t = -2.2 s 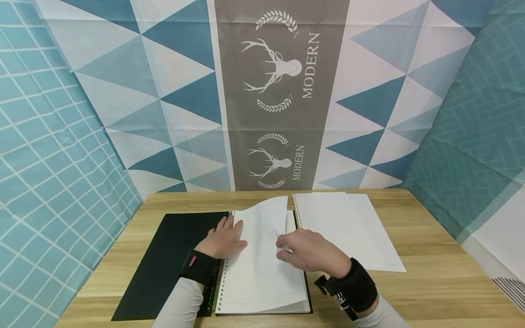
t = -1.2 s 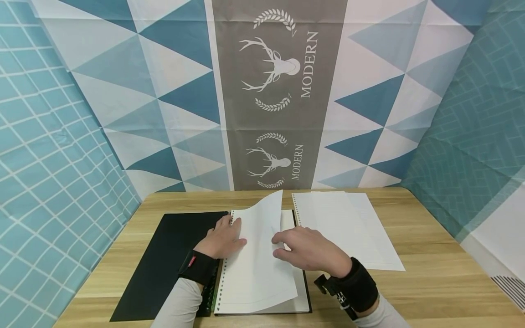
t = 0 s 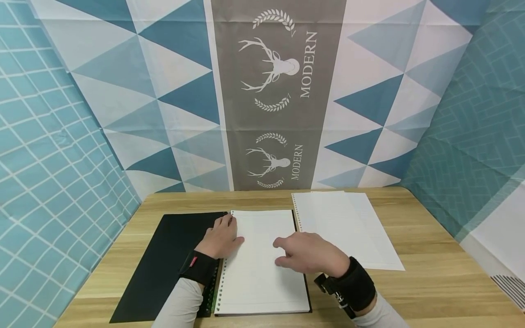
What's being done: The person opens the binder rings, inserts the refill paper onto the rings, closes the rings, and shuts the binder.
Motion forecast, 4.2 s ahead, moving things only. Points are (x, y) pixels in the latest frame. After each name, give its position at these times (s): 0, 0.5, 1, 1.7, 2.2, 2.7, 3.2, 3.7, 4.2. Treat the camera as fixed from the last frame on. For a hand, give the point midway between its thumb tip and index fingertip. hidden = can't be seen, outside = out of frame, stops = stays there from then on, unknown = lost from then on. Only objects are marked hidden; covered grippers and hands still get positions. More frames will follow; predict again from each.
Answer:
right hand: (271, 260) (270, 271) (268, 275) (268, 278) (268, 277) (268, 277) (269, 278) (268, 277) (275, 261)

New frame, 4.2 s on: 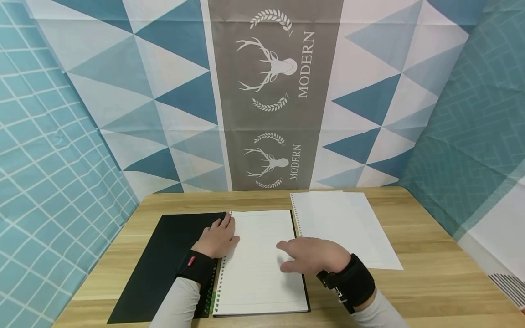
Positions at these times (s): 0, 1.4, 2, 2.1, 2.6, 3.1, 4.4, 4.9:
white hole-punched refill sheet: (343, 228) (343, 228) (342, 227) (342, 226) (341, 226) (341, 225) (343, 214) (341, 193)
right hand: (274, 262) (362, 229) (366, 229) (367, 228) (369, 228) (368, 228) (365, 199) (366, 187)

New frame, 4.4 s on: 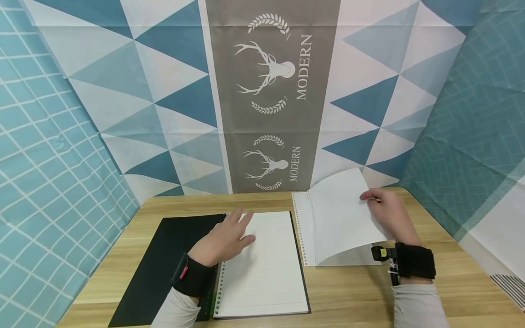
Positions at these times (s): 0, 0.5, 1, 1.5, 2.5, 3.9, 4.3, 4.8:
white hole-punched refill sheet: (342, 215) (339, 195) (335, 186) (336, 175) (327, 175) (298, 183) (294, 185) (287, 187)
left hand: (248, 226) (250, 217) (252, 208) (249, 199) unknown
right hand: (365, 200) (365, 189) (362, 185) (364, 181) (355, 182) (321, 192) (316, 194) (310, 197)

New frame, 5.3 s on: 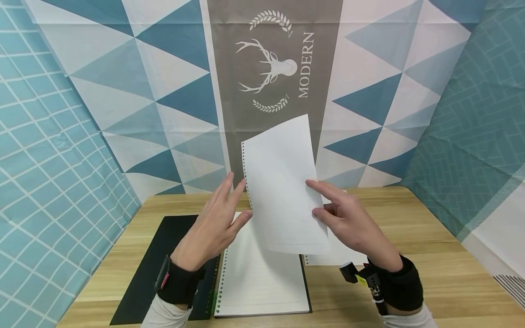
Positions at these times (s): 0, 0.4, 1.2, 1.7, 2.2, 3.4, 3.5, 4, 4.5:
white hole-punched refill sheet: (283, 189) (280, 190) (280, 191) (277, 211) (281, 239) (261, 224) (259, 223) (246, 228) (242, 234)
right hand: (307, 199) (304, 200) (299, 202) (286, 212) (295, 223) (285, 224) (282, 225) (268, 231) (260, 236)

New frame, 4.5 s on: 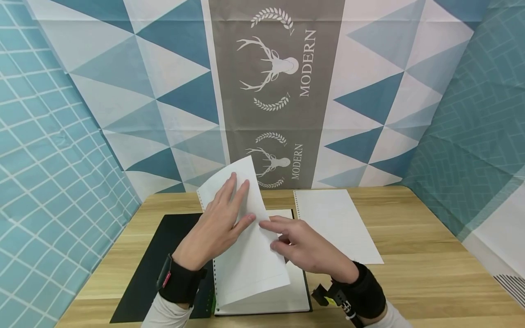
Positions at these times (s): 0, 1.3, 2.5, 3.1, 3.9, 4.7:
white hole-punched refill sheet: (242, 232) (250, 248) (251, 252) (255, 254) stops
right hand: (260, 235) (265, 242) (272, 251) (276, 255) (276, 252) (279, 250)

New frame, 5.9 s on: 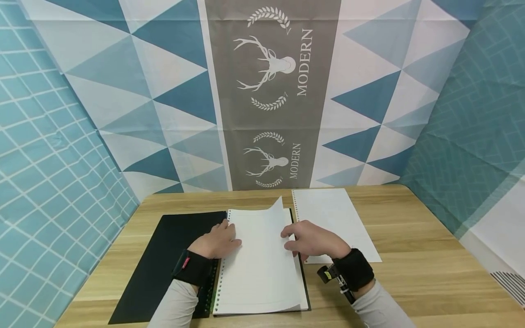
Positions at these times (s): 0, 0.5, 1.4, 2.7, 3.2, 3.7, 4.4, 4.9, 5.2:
left hand: (230, 236) (231, 226) (234, 226) (225, 220) (225, 218) (229, 220) (229, 218) stops

